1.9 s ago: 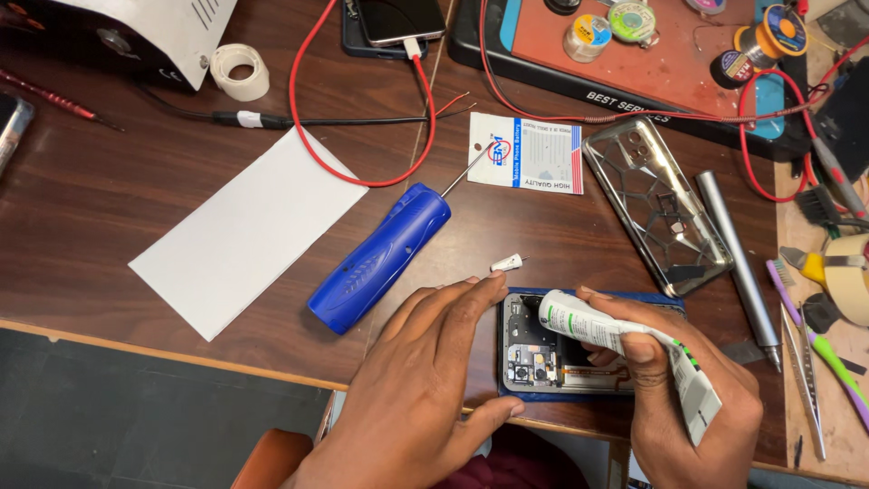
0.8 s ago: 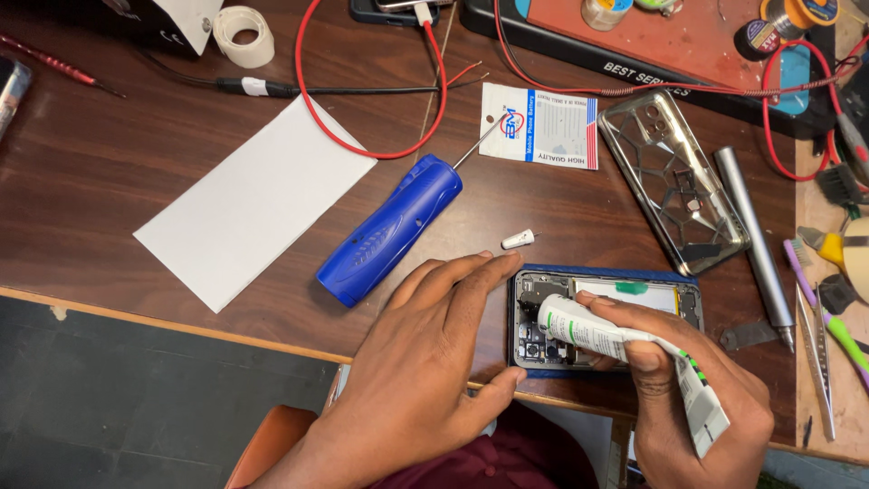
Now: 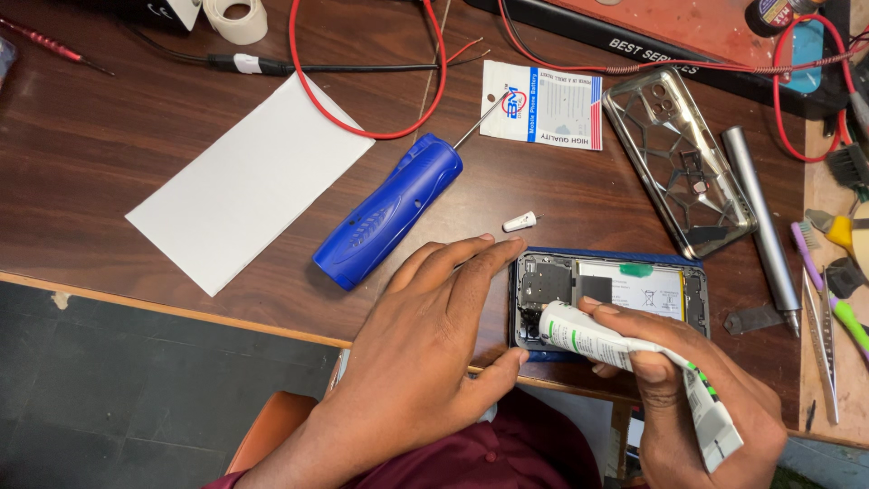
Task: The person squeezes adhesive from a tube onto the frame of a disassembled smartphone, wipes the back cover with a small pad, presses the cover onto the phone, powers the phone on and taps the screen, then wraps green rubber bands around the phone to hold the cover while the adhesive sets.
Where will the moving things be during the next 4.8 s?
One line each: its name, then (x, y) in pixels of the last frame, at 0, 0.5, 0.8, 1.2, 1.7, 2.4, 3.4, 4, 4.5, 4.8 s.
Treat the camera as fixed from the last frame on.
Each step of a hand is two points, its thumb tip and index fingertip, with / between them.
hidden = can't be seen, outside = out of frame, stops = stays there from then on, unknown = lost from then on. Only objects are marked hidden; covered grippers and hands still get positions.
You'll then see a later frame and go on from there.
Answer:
white adhesive tube: (646, 359) (653, 374) (662, 378) (685, 386) (722, 387) (780, 381) outside outside outside outside
disassembled smartphone: (611, 304) (615, 301) (622, 303) (634, 306) (657, 306) (687, 301) (744, 330) (752, 326) stops
left hand: (518, 358)/(507, 240) (520, 350)/(511, 238) (526, 349)/(517, 237) (536, 351)/(528, 238) (551, 358)/(556, 230) (582, 349)/(594, 224) (622, 374)/(649, 244) (632, 374)/(659, 241) (635, 372)/(668, 238) (639, 366)/(676, 240)
right hand: (636, 334)/(608, 316) (645, 348)/(617, 329) (651, 353)/(624, 335) (676, 362)/(644, 340) (726, 365)/(675, 346) (788, 358)/(723, 344) outside/(811, 369) outside/(853, 378) outside outside

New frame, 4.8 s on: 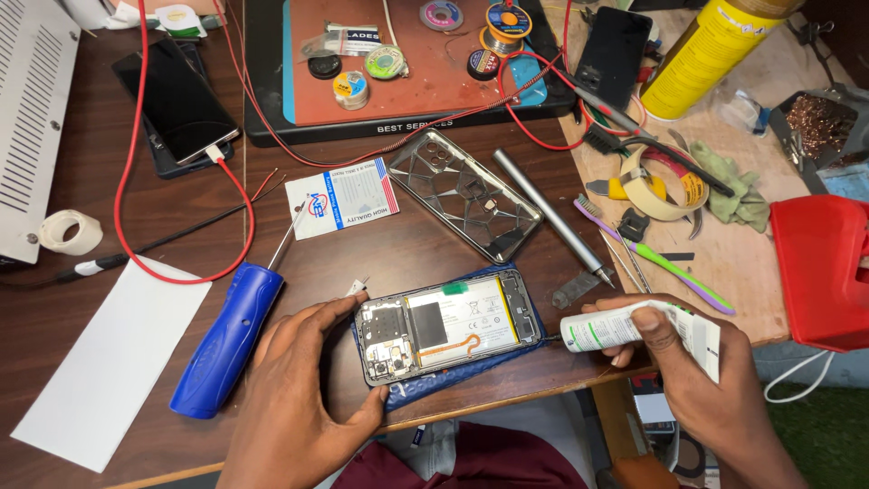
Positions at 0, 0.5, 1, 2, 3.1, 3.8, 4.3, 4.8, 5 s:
white adhesive tube: (637, 326) (631, 304) (620, 281) (593, 260) (460, 363) (387, 388) (389, 404) (403, 416) (403, 420)
disassembled smartphone: (448, 325) (447, 322) (449, 321) (436, 324) (386, 343) (371, 356) stops
left hand: (379, 393)/(350, 297) (380, 394)/(351, 295) (381, 393)/(356, 293) (370, 393)/(340, 298) (321, 421)/(279, 316) (301, 433)/(264, 335) (303, 435)/(265, 340) stops
right hand: (638, 307)/(605, 314) (631, 289)/(601, 293) (621, 263)/(592, 270) (591, 240)/(568, 245) (439, 361)/(433, 331) (368, 386)/(357, 355) (366, 398)/(358, 366) (382, 414)/(377, 385) (380, 415)/(376, 387)

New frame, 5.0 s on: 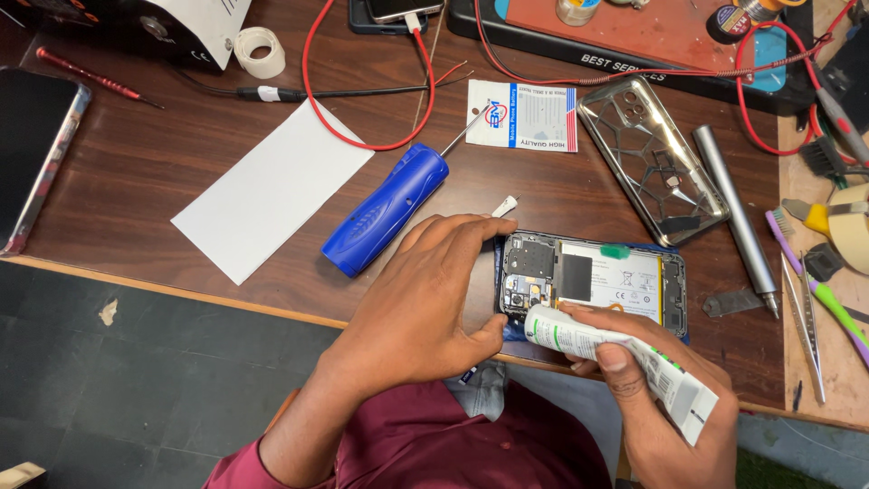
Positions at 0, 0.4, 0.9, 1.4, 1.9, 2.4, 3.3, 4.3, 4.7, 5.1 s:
white adhesive tube: (621, 355) (616, 340) (828, 336) (867, 314) (866, 313) (849, 311) outside outside outside outside
small white tube cap: (505, 206) (505, 206) (505, 206) (505, 206) (505, 206) (505, 206) (522, 194) (740, 288) (753, 288) (731, 314)
disassembled smartphone: (592, 283) (592, 283) (596, 281) (606, 282) (605, 283) (608, 283) (617, 277) stops
left hand: (498, 327)/(505, 222) (497, 329)/(503, 221) (512, 320)/(515, 216) (544, 312)/(556, 208) (547, 311)/(557, 205) (552, 317)/(563, 206) (595, 183)/(572, 174) (856, 299)/outside (859, 298)/outside (837, 325)/(811, 300)
right hand: (603, 339)/(582, 312) (600, 331)/(577, 302) (847, 327)/(798, 283) (858, 300)/(830, 274) (854, 293)/(824, 271) (838, 294)/(803, 272) outside outside outside outside/(858, 314)

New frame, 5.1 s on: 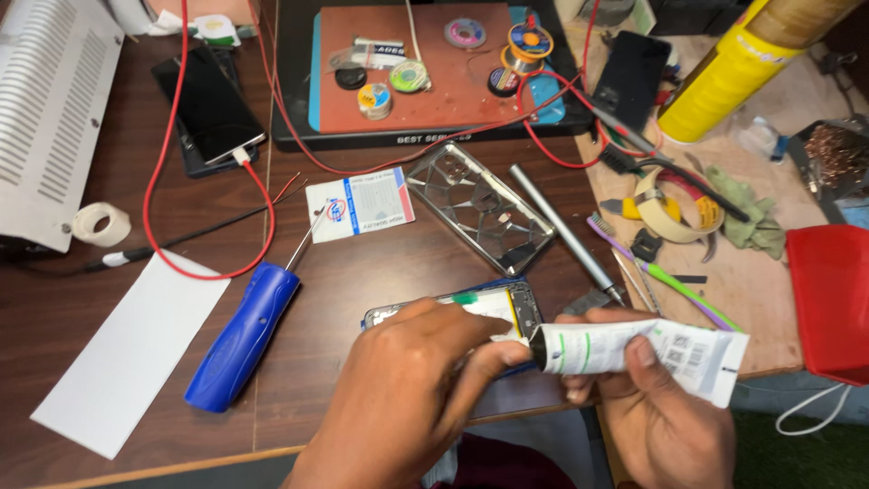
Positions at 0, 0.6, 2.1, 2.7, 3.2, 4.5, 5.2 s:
white adhesive tube: (633, 353) (638, 357) (326, 238) (295, 244) (295, 244) hidden hidden
small white tube cap: (513, 345) (508, 352) hidden (245, 299) (245, 299) hidden hidden
blue phone back cover: (630, 83) (630, 83) (639, 23) (597, 286) (440, 299) (385, 320) (389, 311)
piece of cream masking tape: hidden hidden hidden (502, 485) outside (486, 454) (489, 446)
left hand: (515, 355)/(498, 339) (516, 375)/(513, 345) (306, 307)/(282, 280) (328, 338)/(359, 303) (455, 408)/(449, 369) (447, 369)/(437, 364) (453, 357)/(447, 357)
right hand: (645, 342)/(596, 315) (638, 342)/(589, 322) (663, 55)/outside (710, 309)/(695, 310) (555, 396)/(525, 352) (507, 454)/(497, 451) (501, 473)/(493, 454)

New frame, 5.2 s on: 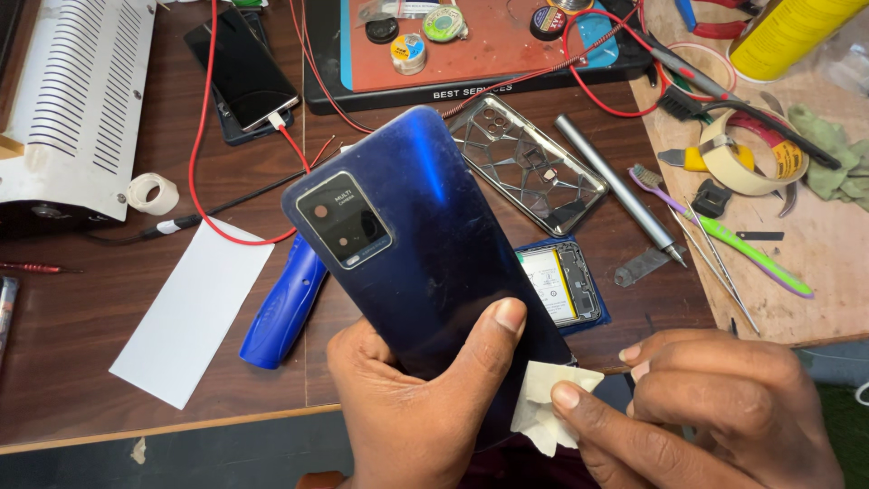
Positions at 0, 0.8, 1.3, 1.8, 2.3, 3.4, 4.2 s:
blue phone back cover: (432, 272) (424, 272) (421, 268) (414, 261) (415, 261) (346, 278) (412, 285)
piece of cream masking tape: (551, 405) (540, 418) (538, 421) (535, 429) (534, 446) (697, 304) (698, 303)
left hand: (512, 310)/(505, 312) (500, 316)/(499, 312) (495, 315)/(497, 314) (490, 306)/(491, 305) (490, 306)/(489, 302) (391, 289)/(403, 280) (476, 312)/(471, 305)
right hand: (563, 433)/(559, 412) (549, 455)/(545, 435) (538, 478)/(537, 453) (525, 477)/(531, 476) outside (707, 312)/(731, 307) (578, 373)/(570, 350)

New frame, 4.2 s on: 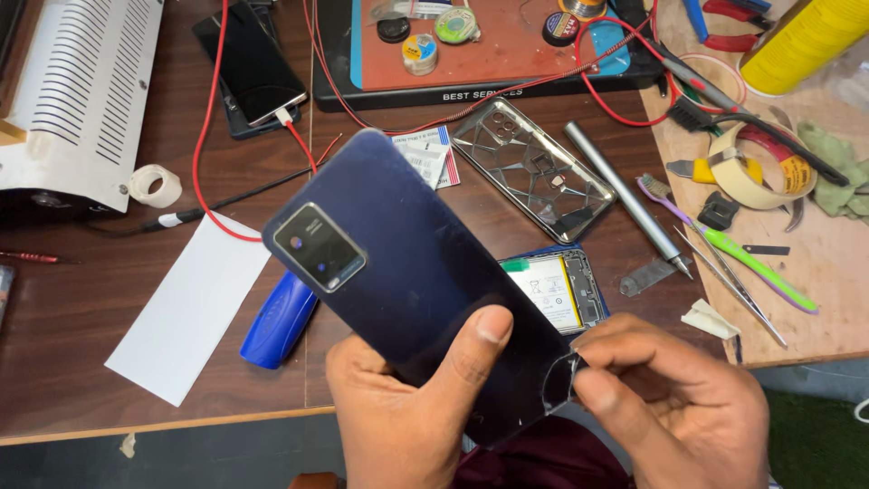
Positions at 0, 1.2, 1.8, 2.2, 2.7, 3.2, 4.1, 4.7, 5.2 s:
disassembled smartphone: (549, 292) (549, 292) (549, 292) (549, 292) (549, 292) (549, 292) (477, 345) (480, 336) hidden
blue phone back cover: (425, 291) (507, 412) (516, 403) (499, 408) (500, 344) (468, 337) (482, 300) (456, 298) (454, 285)
left hand: (493, 321)/(486, 313) outside/(401, 465) (424, 462)/(425, 439) (436, 415)/(437, 405) (417, 354)/(457, 354) (408, 389)/(416, 352) (375, 399)/(338, 308) (388, 354)/(369, 287) (392, 338)/(372, 269)
right hand: (592, 385)/(584, 362) (668, 456)/(712, 423) (666, 444)/(706, 424) (666, 437)/(672, 415) (559, 391)/(576, 297) (520, 390)/(495, 301) (539, 344)/(509, 294) (524, 339)/(492, 288) (516, 329)/(486, 281)

